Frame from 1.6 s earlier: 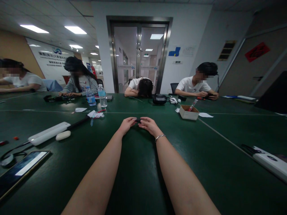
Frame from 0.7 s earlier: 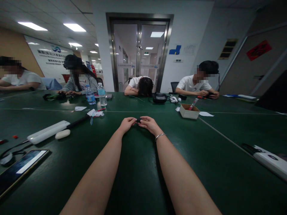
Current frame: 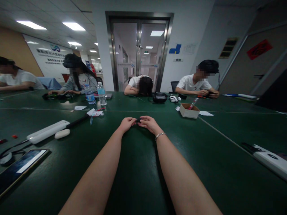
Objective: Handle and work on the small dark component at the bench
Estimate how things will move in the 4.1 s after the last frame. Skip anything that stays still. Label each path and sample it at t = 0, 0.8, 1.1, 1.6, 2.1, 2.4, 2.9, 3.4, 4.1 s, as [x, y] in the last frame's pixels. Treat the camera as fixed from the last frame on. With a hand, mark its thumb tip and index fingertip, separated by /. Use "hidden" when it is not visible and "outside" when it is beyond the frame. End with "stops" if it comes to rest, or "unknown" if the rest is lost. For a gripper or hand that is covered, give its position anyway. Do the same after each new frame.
left hand: [136, 119]/[137, 121] [136, 118]/[136, 122] [136, 117]/[136, 123] [136, 116]/[135, 124] [134, 115]/[132, 124] [134, 115]/[132, 125] [137, 116]/[135, 123] [138, 118]/[136, 120] [137, 121]/[137, 118]

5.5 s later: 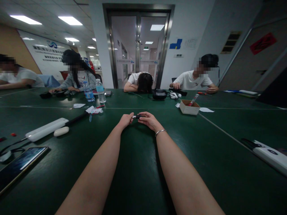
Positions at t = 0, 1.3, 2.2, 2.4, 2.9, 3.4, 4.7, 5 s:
left hand: [134, 113]/[132, 121] [136, 115]/[136, 115] stops

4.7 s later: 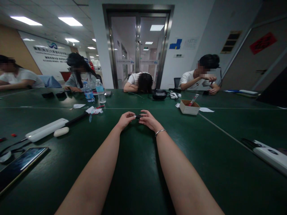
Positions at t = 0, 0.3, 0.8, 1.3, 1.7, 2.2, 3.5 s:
left hand: [136, 118]/[135, 115] [136, 117]/[135, 115] [135, 116]/[134, 115] [135, 116]/[134, 115] [136, 114]/[133, 120] [134, 118]/[134, 114] [133, 112]/[134, 116]
right hand: [139, 117]/[141, 112] [139, 116]/[141, 113] [139, 117]/[141, 113] [139, 116]/[139, 115] stops

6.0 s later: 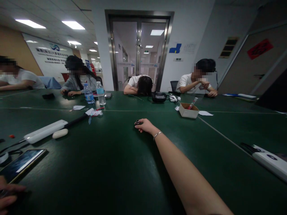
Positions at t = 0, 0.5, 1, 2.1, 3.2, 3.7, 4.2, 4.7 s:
right hand: [136, 127]/[135, 125] [135, 127]/[136, 124] [134, 126]/[135, 124] [135, 124]/[136, 122] [137, 122]/[138, 118] stops

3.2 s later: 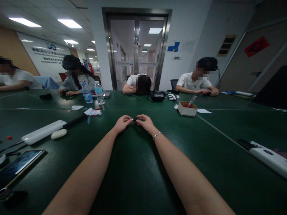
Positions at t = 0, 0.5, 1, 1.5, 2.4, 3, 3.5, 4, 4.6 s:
left hand: [133, 120]/[131, 119] [132, 119]/[131, 120] [132, 118]/[131, 122] [132, 118]/[130, 126] [132, 120]/[132, 118] [131, 119]/[133, 119] [132, 120]/[132, 117] [133, 121]/[133, 118] [132, 119]/[133, 120]

